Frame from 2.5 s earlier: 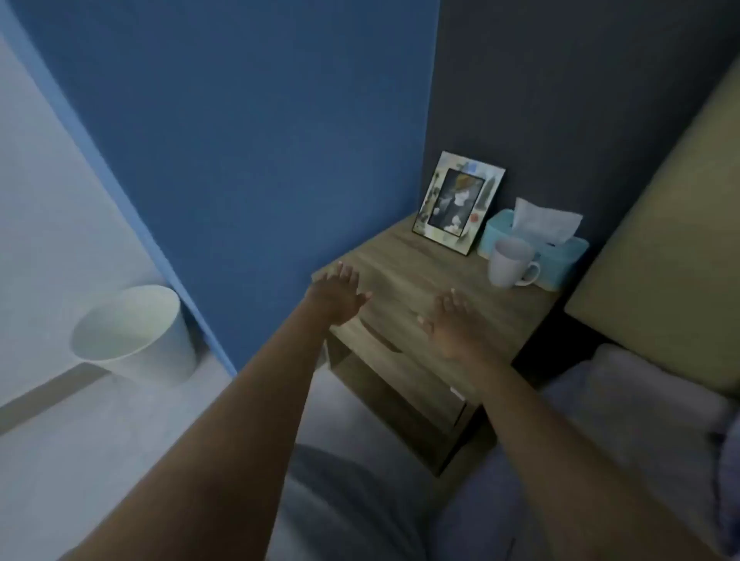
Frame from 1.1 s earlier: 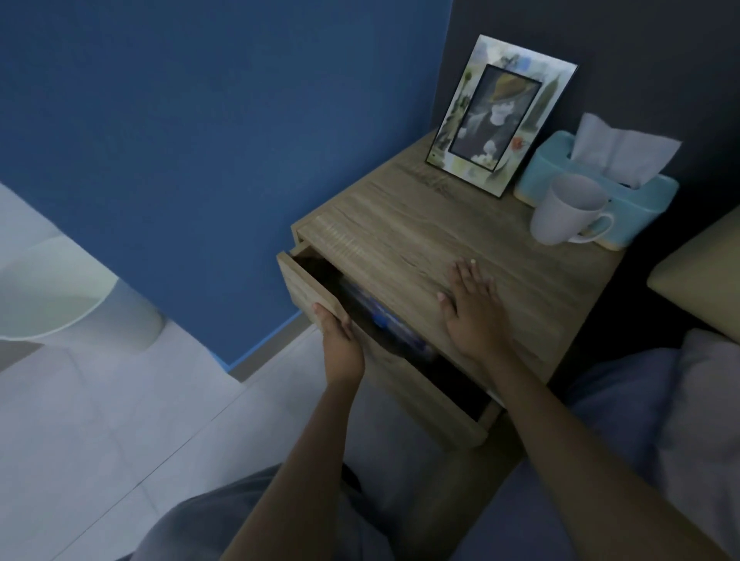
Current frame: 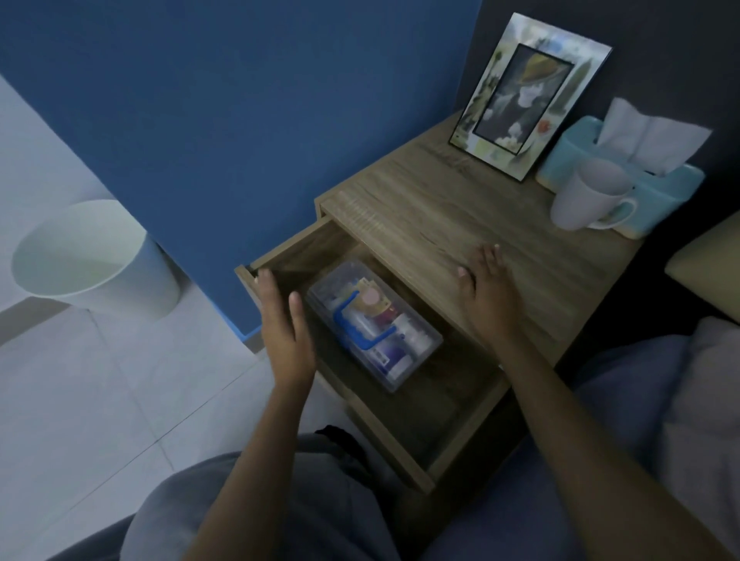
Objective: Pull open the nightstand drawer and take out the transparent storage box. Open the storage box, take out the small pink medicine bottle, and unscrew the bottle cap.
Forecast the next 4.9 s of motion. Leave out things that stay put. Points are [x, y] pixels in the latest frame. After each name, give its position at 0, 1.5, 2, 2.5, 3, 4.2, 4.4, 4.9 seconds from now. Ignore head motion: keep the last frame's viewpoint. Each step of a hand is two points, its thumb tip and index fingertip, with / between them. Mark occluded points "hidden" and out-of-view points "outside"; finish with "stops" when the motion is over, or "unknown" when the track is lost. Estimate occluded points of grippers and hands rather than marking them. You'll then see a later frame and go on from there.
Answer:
wooden nightstand drawer: [370, 364] [335, 329] stops
transparent storage box with blue handle: [373, 324] [354, 300] [388, 219] [446, 175] [446, 174] [443, 176] [452, 165] [452, 160]
left hand: [290, 294]/[264, 271] [316, 227]/[305, 244] [318, 147]/[308, 197] [386, 139]/[376, 182] [388, 138]/[377, 162] [422, 214]/[396, 212] [399, 176]/[353, 173] [374, 170]/[371, 171]
right hand: [465, 266]/[483, 245] [398, 328]/[395, 327] [463, 205]/[441, 226] [513, 149]/[496, 168] [504, 151]/[486, 161] [512, 151]/[492, 156] [535, 162]/[492, 190] [554, 86]/[522, 99]

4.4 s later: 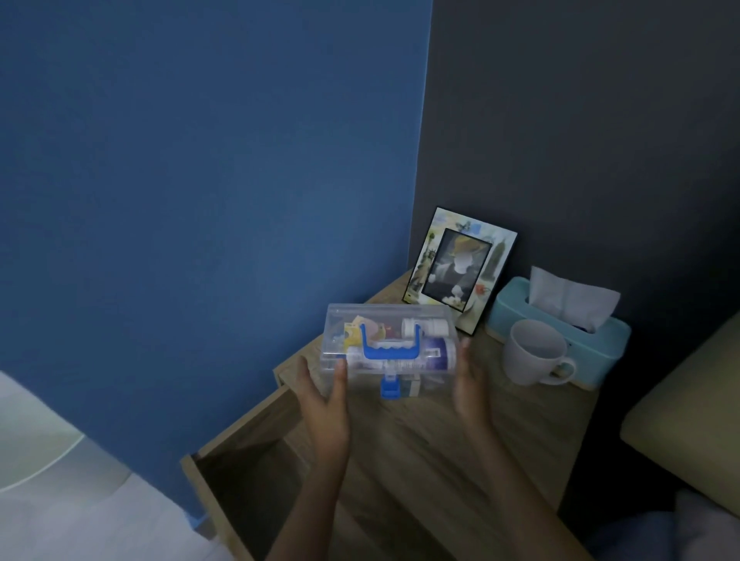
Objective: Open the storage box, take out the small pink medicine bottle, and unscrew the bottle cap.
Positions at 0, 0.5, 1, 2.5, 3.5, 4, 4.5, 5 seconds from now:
pink bottle cap: [364, 327] [364, 327] [364, 327] [434, 417] [449, 459] stops
small clear medicine bottle: hidden hidden hidden [441, 420] [457, 464] stops
left hand: [342, 361]/[303, 353] [317, 360]/[322, 348] [319, 361]/[322, 349] [428, 409]/[442, 406] [447, 451]/[453, 451] [445, 443]/[457, 459] [455, 448]/[454, 464] [453, 458]/[456, 448]
right hand: [466, 339]/[435, 361] [468, 278]/[450, 278] [449, 297]/[437, 298] [442, 418]/[440, 393] [463, 457]/[448, 440] [460, 461]/[453, 443] [464, 463]/[461, 438] [463, 464]/[451, 446]

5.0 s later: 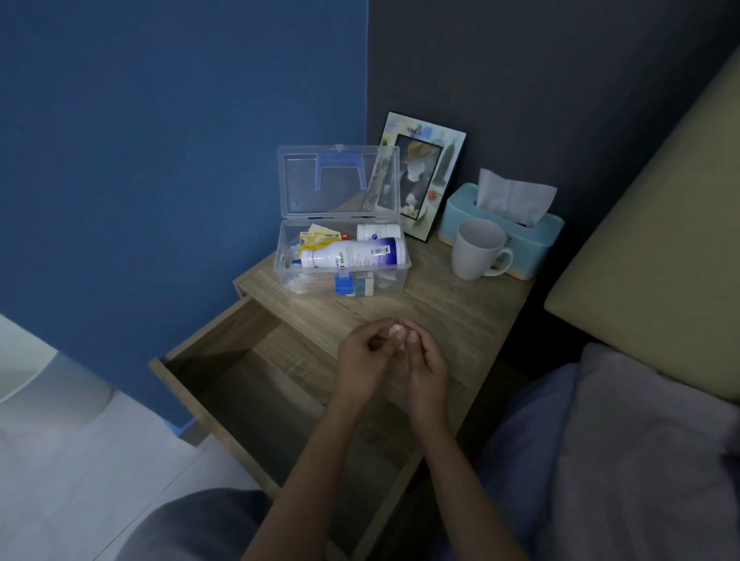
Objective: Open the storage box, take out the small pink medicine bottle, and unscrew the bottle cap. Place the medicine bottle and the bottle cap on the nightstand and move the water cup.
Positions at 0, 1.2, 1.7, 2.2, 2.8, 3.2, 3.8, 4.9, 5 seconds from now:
pink bottle cap: [395, 335] [398, 339] [399, 344] [397, 350] [398, 357] stops
small clear medicine bottle: [402, 338] [406, 342] [408, 342] [415, 346] [421, 359] stops
white mug: [478, 249] [478, 249] [478, 249] [478, 249] [478, 249] [478, 249] [478, 247] [455, 306] [456, 305]
left hand: [400, 330]/[403, 323] [399, 330]/[397, 325] [397, 345]/[394, 340] [401, 358]/[400, 336] [398, 362]/[395, 340] [398, 362]/[394, 333] [394, 366]/[380, 331] stops
right hand: [409, 335]/[399, 322] [410, 338]/[404, 323] [412, 339]/[405, 328] [423, 340]/[410, 335] [429, 356]/[424, 339] [434, 350]/[431, 336] [511, 236]/[487, 255] [487, 309]/[472, 320] [488, 309]/[472, 320]

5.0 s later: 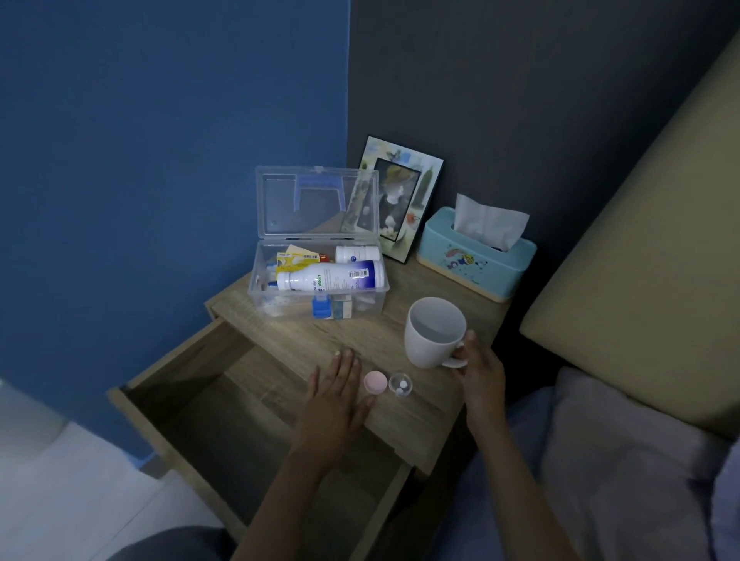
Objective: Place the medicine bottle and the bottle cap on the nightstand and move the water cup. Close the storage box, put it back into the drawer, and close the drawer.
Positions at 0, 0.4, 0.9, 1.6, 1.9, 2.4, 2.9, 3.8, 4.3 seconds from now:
transparent storage box with blue handle: [319, 268] [319, 268] [326, 270] [322, 274] [323, 274] [322, 274] [322, 273] [322, 279] [254, 352]
left hand: [370, 394]/[357, 353] [295, 317]/[255, 290] [259, 270]/[252, 267] [252, 260]/[267, 267] [266, 267]/[269, 274] [316, 297]/[331, 318] [315, 285]/[329, 314] [265, 236]/[263, 250] [191, 279]/[200, 295]
right hand: [466, 334]/[450, 345] [440, 240]/[427, 243] [382, 181]/[391, 203] [372, 255]/[375, 250] [374, 259]/[376, 251] [372, 261]/[373, 253] [373, 260]/[368, 255] [379, 247]/[366, 263] [334, 347]/[311, 359]

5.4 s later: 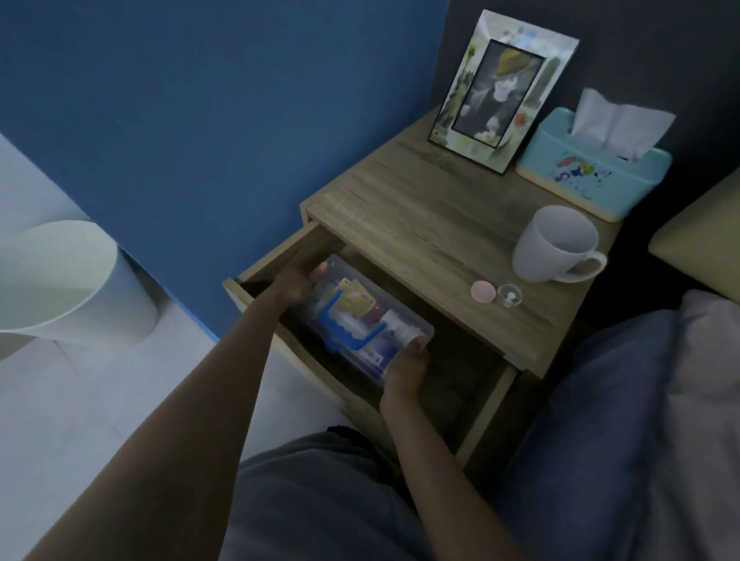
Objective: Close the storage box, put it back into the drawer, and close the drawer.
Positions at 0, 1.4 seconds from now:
wooden nightstand drawer: [370, 364] [385, 339]
transparent storage box with blue handle: [361, 322] [381, 296]
left hand: [326, 263]/[322, 277] [295, 259]/[293, 261]
right hand: [414, 337]/[411, 336] [406, 256]/[415, 238]

